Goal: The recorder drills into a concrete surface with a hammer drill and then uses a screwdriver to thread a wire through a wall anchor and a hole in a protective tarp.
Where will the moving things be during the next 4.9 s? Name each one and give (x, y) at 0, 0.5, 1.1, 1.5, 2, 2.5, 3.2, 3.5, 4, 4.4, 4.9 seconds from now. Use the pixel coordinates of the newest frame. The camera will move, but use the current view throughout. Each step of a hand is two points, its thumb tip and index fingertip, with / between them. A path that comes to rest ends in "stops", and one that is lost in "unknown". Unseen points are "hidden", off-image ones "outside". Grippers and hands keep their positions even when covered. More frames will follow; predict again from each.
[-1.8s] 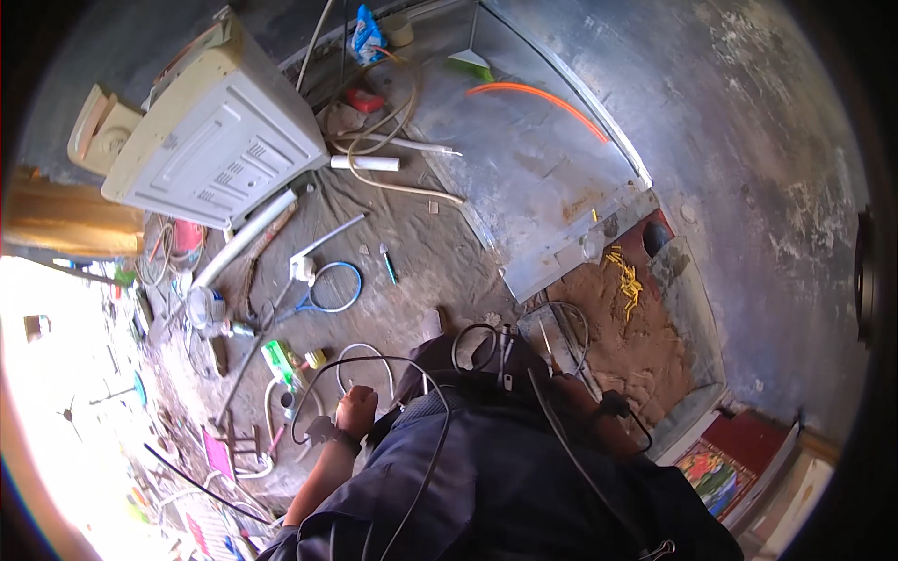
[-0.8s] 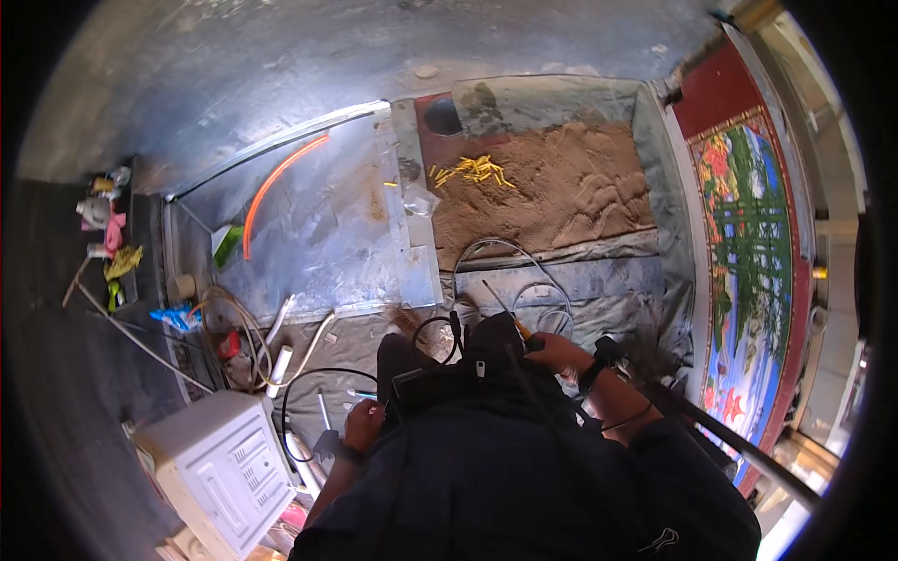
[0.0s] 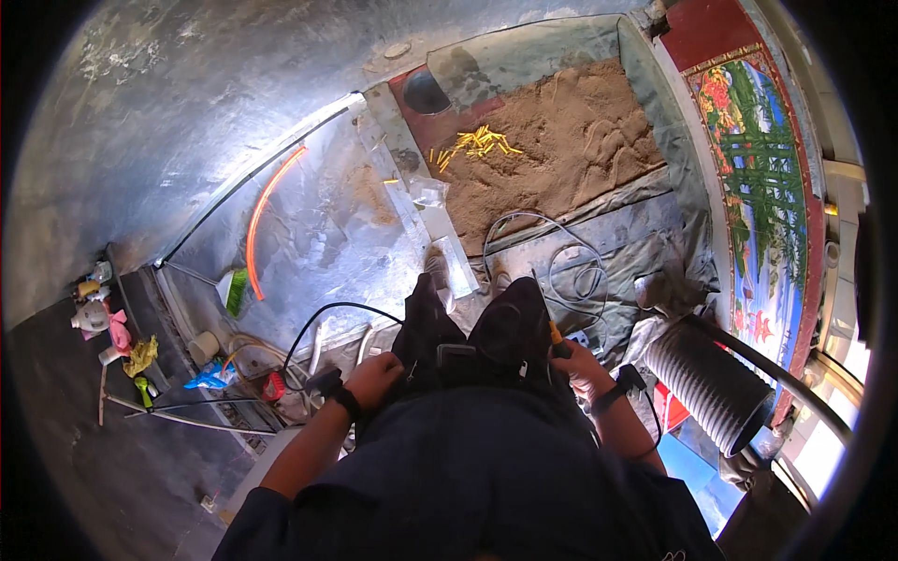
screwdriver with blue and yellow handle: (554, 334) (555, 352) (544, 299) (490, 256) (499, 241) (509, 237) stops
left hand: (400, 369)/(397, 370) (401, 337)/(394, 337) (396, 229)/(386, 232) (404, 190)/(395, 192) (429, 180)/(423, 179) (444, 177)/(442, 167) (447, 174)/(446, 165) (461, 167)/(462, 156) (462, 171)/(464, 164) (452, 144)/(454, 136) (442, 150)/(444, 144)
right hand: (550, 362)/(546, 351) (548, 375)/(543, 363) (529, 313)/(533, 314) (491, 258)/(481, 268) (496, 243)/(489, 243) (505, 240)/(498, 239) (506, 236)/(500, 237) stops

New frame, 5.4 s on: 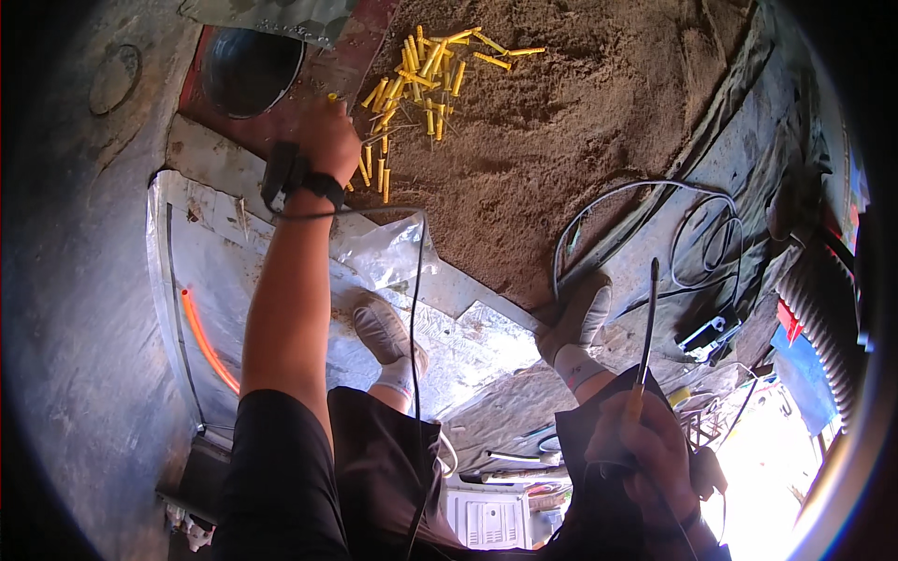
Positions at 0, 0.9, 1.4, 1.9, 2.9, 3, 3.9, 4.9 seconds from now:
screwdriver with blue and yellow handle: (636, 400) (596, 403) (582, 491) (619, 558) (768, 490) (785, 492) hidden hidden
yellow plastic wall anchor: (333, 98) (399, 234) hidden hidden hidden hidden hidden hidden
left hand: (346, 122)/(342, 108) (391, 199)/(379, 205) (370, 514)/(365, 511) outside unknown
right hand: (630, 424)/(613, 406) (591, 428)/(574, 415) (571, 513)/(559, 503) outside/(616, 556) (753, 526)/(740, 508) (778, 517)/(775, 494) unknown

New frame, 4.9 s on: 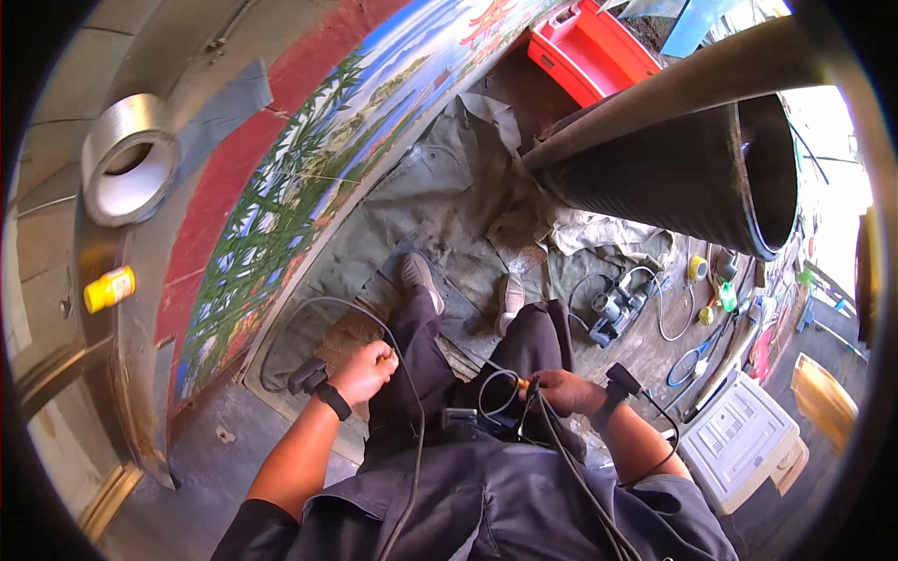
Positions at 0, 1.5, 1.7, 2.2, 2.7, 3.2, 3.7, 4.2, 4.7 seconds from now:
screwdriver with blue and yellow handle: (519, 383) (460, 210) (468, 210) hidden hidden hidden hidden (473, 207) hidden
yellow plastic wall anchor: hidden (356, 137) (356, 164) (414, 184) (423, 182) (406, 174) (414, 177) (421, 183) (431, 190)
long metal screw: hidden hidden (360, 169) (420, 188) (427, 186) (436, 184) (436, 188) (439, 181) (442, 190)
left hand: (396, 361)/(391, 366) (367, 145)/(365, 143) (365, 172)/(363, 170) (421, 193)/(419, 191) (431, 189)/(432, 190) (411, 173)/(401, 162) (417, 173)/(415, 171) (426, 182)/(426, 182) (437, 189)/(436, 192)
right hand: (524, 398)/(523, 395) (466, 212)/(469, 210) (477, 213)/(479, 210) (438, 200)/(425, 195) (433, 196)/(426, 199) (442, 190)/(438, 194) (443, 193)/(439, 197) (449, 183)/(445, 185) (444, 191)/(441, 194)

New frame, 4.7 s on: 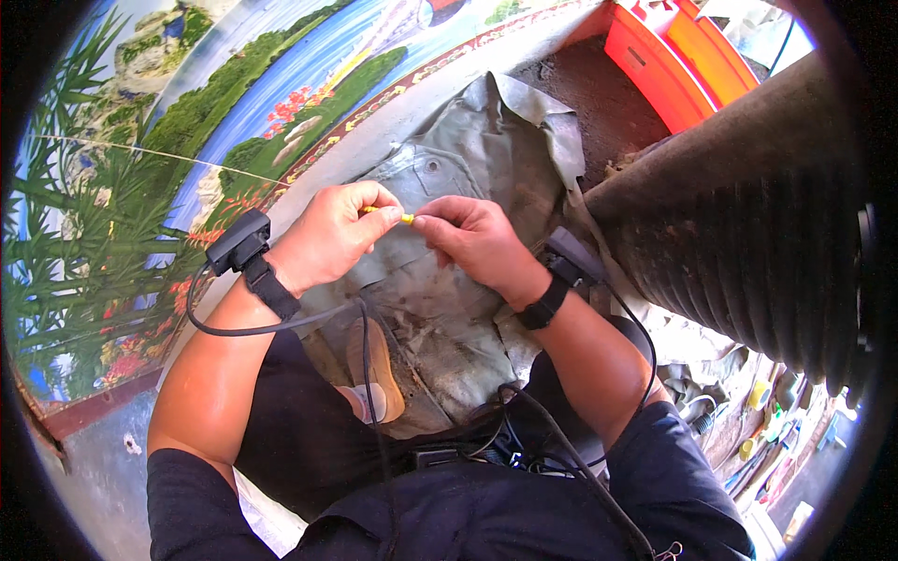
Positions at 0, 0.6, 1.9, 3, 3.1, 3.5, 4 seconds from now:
yellow plastic wall anchor: (389, 215) (377, 209) (389, 194) (392, 196) (390, 196) (323, 165) (336, 185)
long metal screw: (417, 220) (408, 231) (413, 217) (413, 222) (411, 223) (404, 244) hidden
left hand: (399, 214)/(400, 220) (390, 201)/(385, 211) (401, 202)/(409, 206) (403, 204)/(411, 213) (404, 206)/(410, 216) (338, 163)/(341, 174) (347, 195)/(345, 206)
right hand: (419, 222)/(414, 228) (417, 237)/(400, 220) (427, 232)/(428, 223) (417, 226)/(413, 234) (414, 228)/(411, 237) (428, 258)/(434, 254) (500, 222)/(507, 216)

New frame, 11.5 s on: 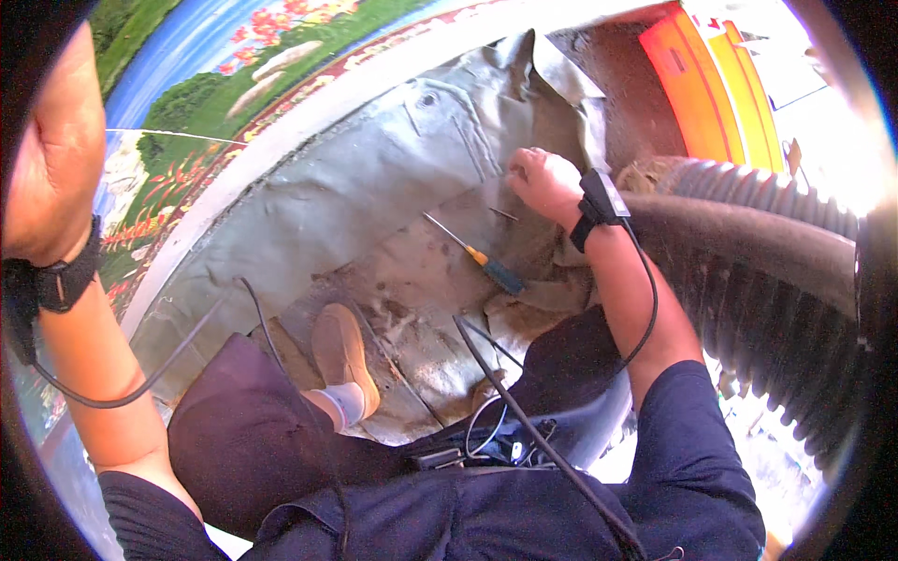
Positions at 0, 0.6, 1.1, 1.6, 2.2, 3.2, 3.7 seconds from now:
screwdriver with blue and yellow handle: (477, 257) (477, 257) (477, 257) (472, 252) (502, 253) (548, 254) (542, 258)
long metal screw: (502, 215) (503, 215) (518, 185) (617, 172) (616, 156) (589, 147) (585, 142)
right hand: (510, 178)/(516, 169) (518, 228)/(525, 216) (533, 202)/(531, 198) (602, 186)/(589, 184) (602, 161)/(591, 162) (581, 154)/(567, 155) (574, 157)/(561, 158)

